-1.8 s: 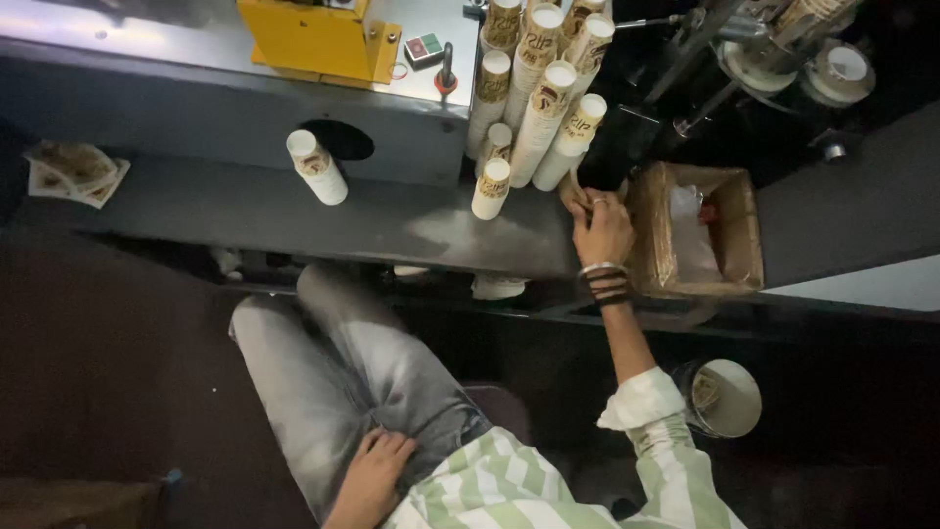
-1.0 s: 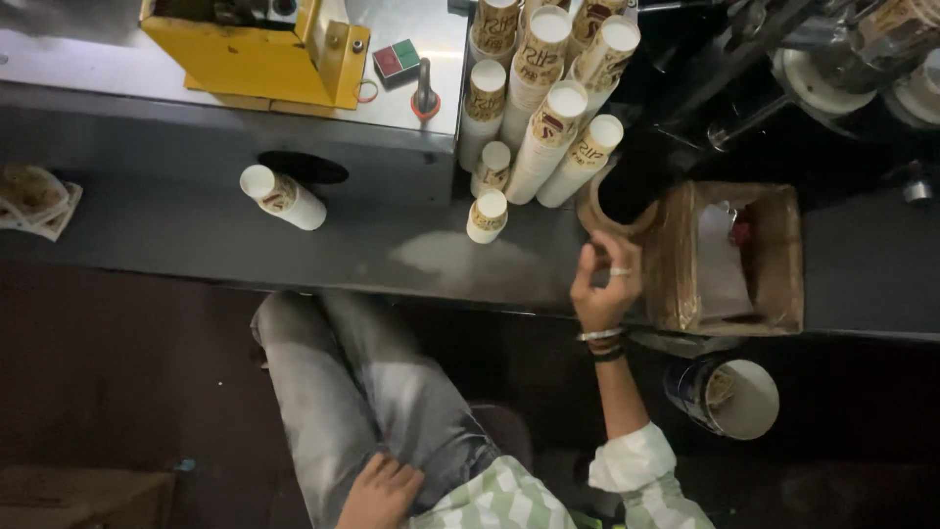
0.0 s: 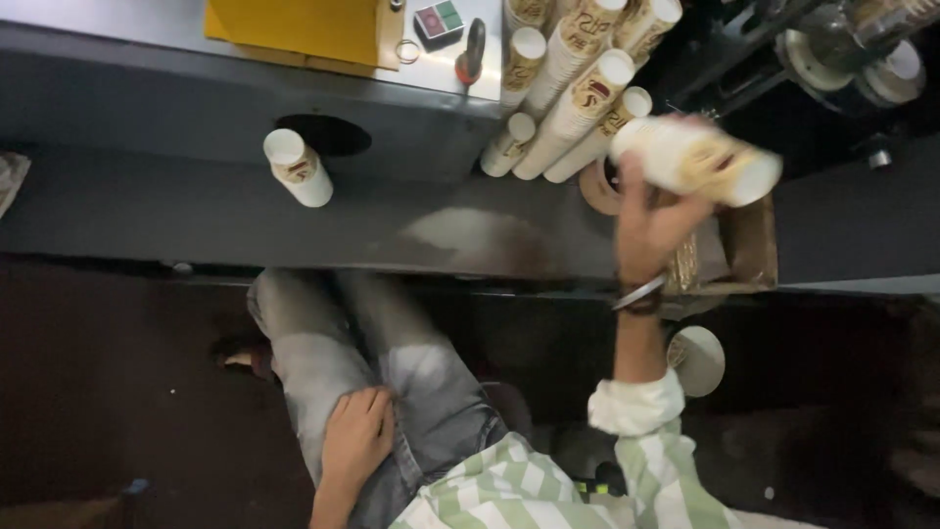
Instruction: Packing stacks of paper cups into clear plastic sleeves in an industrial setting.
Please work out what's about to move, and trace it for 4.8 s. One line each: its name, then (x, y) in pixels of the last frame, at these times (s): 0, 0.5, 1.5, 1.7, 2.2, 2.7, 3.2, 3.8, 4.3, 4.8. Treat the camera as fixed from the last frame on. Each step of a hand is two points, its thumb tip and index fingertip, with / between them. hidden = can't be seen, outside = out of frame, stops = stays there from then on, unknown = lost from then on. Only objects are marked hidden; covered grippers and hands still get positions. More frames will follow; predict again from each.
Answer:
short paper cup stack: (693, 162) (641, 141) (383, 131) (427, 133) (397, 206) (382, 201) (387, 194) (377, 229) (288, 242) (330, 220)
printed paper cup stack: (590, 144) (566, 183) (324, 192) (340, 187) (333, 184) (333, 184) (333, 184) (333, 184) (341, 184) (399, 232)
very short paper cup stack: hidden hidden hidden hidden hidden (410, 176) (498, 207) (463, 210) stops
left hand: (387, 407)/(388, 394) (385, 394)/(383, 379) (357, 206)/(307, 191) (360, 217)/(311, 211) (410, 250)/(360, 217) (392, 234)/(349, 223) (420, 283)/(386, 244) (384, 280)/(328, 248) (321, 257)/(267, 239) (401, 274)/(358, 251)
right hand: (630, 161)/(699, 133) (570, 179)/(611, 158) (331, 189)/(350, 130) (362, 172)/(391, 109) (372, 233)/(394, 179) (373, 201)/(419, 139) (474, 223)/(525, 196) (361, 252)/(381, 220) (327, 213)/(339, 166) (386, 258)/(402, 235)

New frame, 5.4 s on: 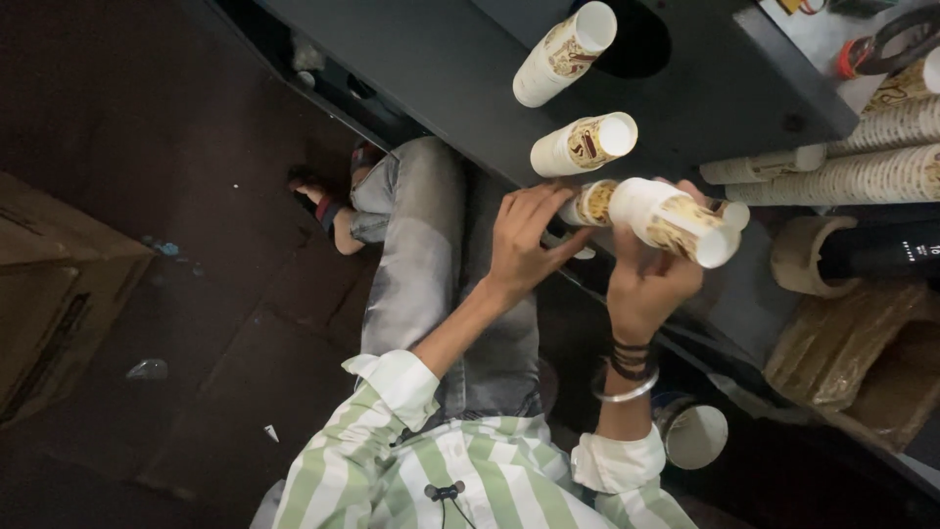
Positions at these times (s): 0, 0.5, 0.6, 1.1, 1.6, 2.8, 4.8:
printed paper cup stack: (664, 219) (646, 276) (658, 247) (637, 151) stops
very short paper cup stack: (730, 216) (730, 216) (730, 216) (730, 216) (753, 214) (699, 222) (699, 222)
single yellow printed paper cup: (590, 203) (520, 257) (490, 255) (481, 244) (480, 245) (540, 228) hidden
left hand: (588, 233)/(569, 191) (503, 259)/(507, 254) (474, 248)/(479, 246) (466, 236)/(469, 232) (467, 239)/(468, 234) (542, 195)/(520, 167) (509, 258)/(510, 250)
right hand: (614, 220)/(676, 189) (587, 270)/(657, 241) (611, 241)/(675, 218) (697, 231)/(758, 223) (761, 233)/(834, 216) (574, 208)/(611, 183) unknown

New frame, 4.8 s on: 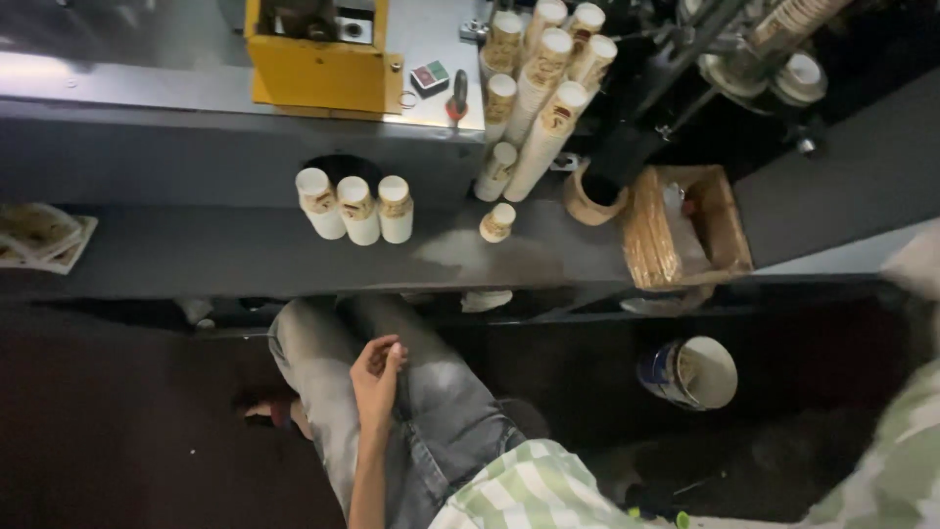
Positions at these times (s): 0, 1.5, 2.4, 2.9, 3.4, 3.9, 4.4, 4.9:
yellow printed paper cup stack: hidden (441, 206) (414, 215) stops
printed paper cup stack: hidden hidden (468, 235) (433, 223) (437, 225) (348, 244) (319, 241) (319, 241)
printed paper cup stack: hidden hidden hidden hidden hidden hidden (515, 207) (449, 229)
left hand: (395, 345)/(396, 338) (439, 244)/(402, 230) (443, 266)/(419, 253) (470, 252)/(434, 233) (476, 250)/(429, 239) (383, 257)/(344, 260) (460, 265)/(431, 246) (469, 244)/(431, 232)

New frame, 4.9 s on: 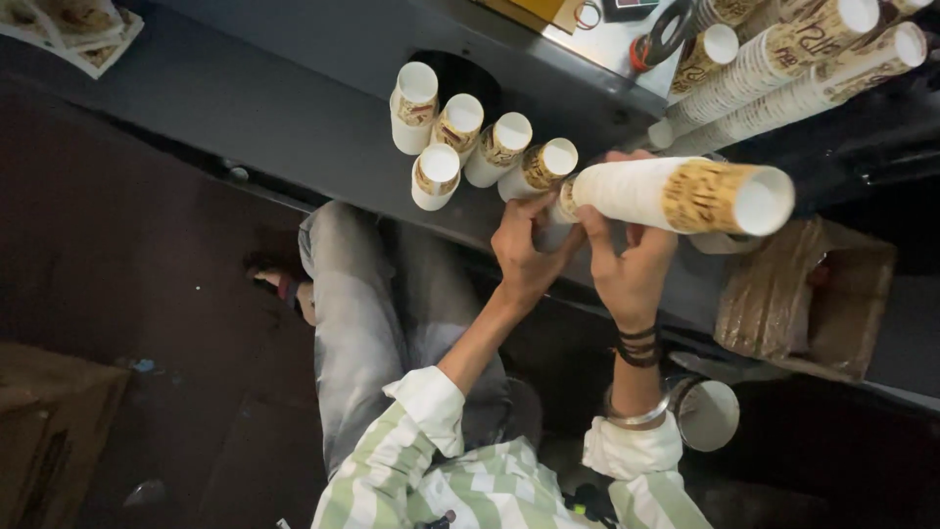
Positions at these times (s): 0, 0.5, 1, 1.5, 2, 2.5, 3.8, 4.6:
printed paper cup stack: (576, 198) (577, 200) (511, 205) (466, 189) stops
printed paper cup stack: hidden (723, 213) (658, 214) (642, 165) (587, 199) (563, 203) stops
yellow printed paper cup stack: hidden hidden (726, 208) (708, 150) (639, 185) (711, 222) (719, 231) (675, 236)
left hand: (584, 221)/(551, 192) (585, 224)/(541, 197) (523, 225)/(489, 205) (507, 231)/(491, 215) (573, 227)/(548, 194) (569, 226)/(538, 199) (543, 253)/(550, 243) (540, 255)/(546, 246)
right hand: (579, 209)/(618, 164) (644, 211)/(724, 175) (615, 223)/(652, 208) (620, 179)/(658, 168) (568, 225)/(600, 192) (624, 222)/(697, 184) (648, 239)/(691, 198) (607, 242)/(651, 228)

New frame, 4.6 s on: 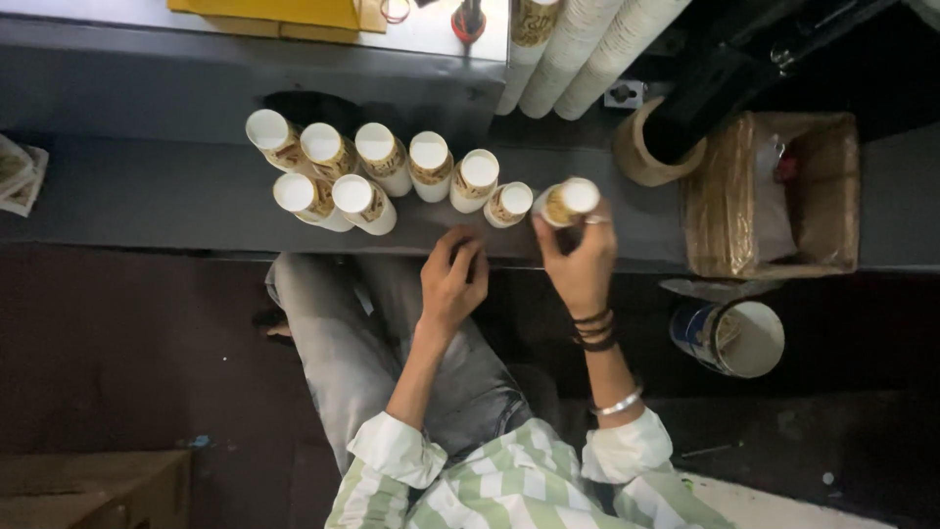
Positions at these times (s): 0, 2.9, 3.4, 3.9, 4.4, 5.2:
yellow printed paper cup stack: (566, 203) hidden (529, 212) stops
left hand: (478, 251)/(478, 241) (497, 259)/(501, 233) (508, 286)/(501, 267) (493, 340)/(479, 300) (367, 401)/(345, 363) (379, 432)/(373, 408)

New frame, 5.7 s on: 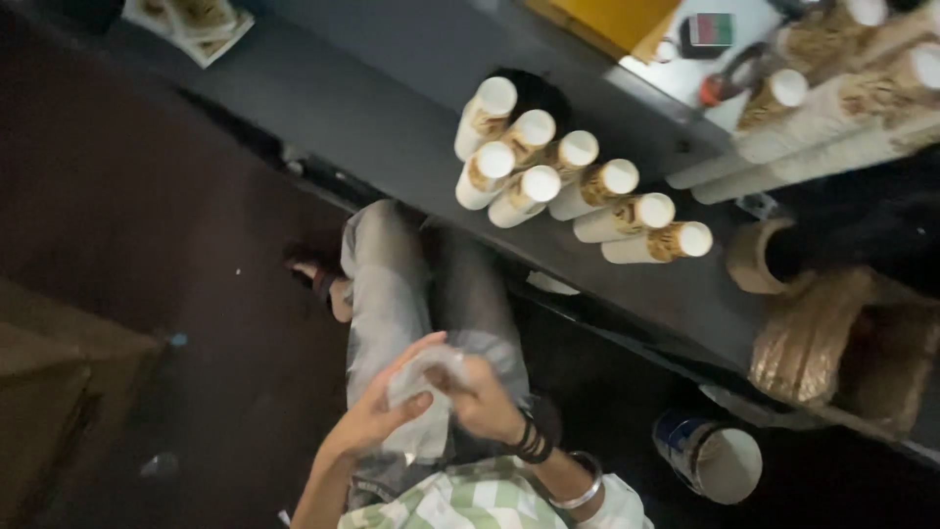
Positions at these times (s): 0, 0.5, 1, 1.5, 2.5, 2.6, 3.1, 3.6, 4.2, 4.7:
yellow printed paper cup stack: (656, 244) (656, 244) (656, 244) (656, 244) (656, 244) (656, 244) (628, 301) (406, 462) (467, 409) (263, 367)
bundle of clear plastic sleeves: (423, 400) (436, 411) (468, 372) (405, 351) (519, 388) (531, 340) (548, 357) (439, 351) (423, 354) (241, 441)
single clear plastic sleeve: hidden hidden hidden (519, 388) (535, 429) (583, 372) (582, 316) (416, 455) (463, 402) (252, 370)
left hand: (436, 403)/(443, 350) (455, 382)/(461, 367) (469, 393)/(475, 390) (449, 361)/(455, 346) (518, 403)/(523, 392) (562, 359)/(558, 366) (577, 317)/(574, 323) (464, 387)/(463, 389) (438, 369)/(453, 367) (226, 410)/(225, 394)
right hand: (442, 381)/(423, 368) (474, 351)/(454, 338) (487, 324)/(480, 308) (532, 324)/(518, 311) (537, 419)/(525, 406) (613, 362)/(604, 357) (643, 286)/(649, 277) (461, 424)/(449, 436) (464, 349)/(480, 308) (424, 360)/(431, 304)

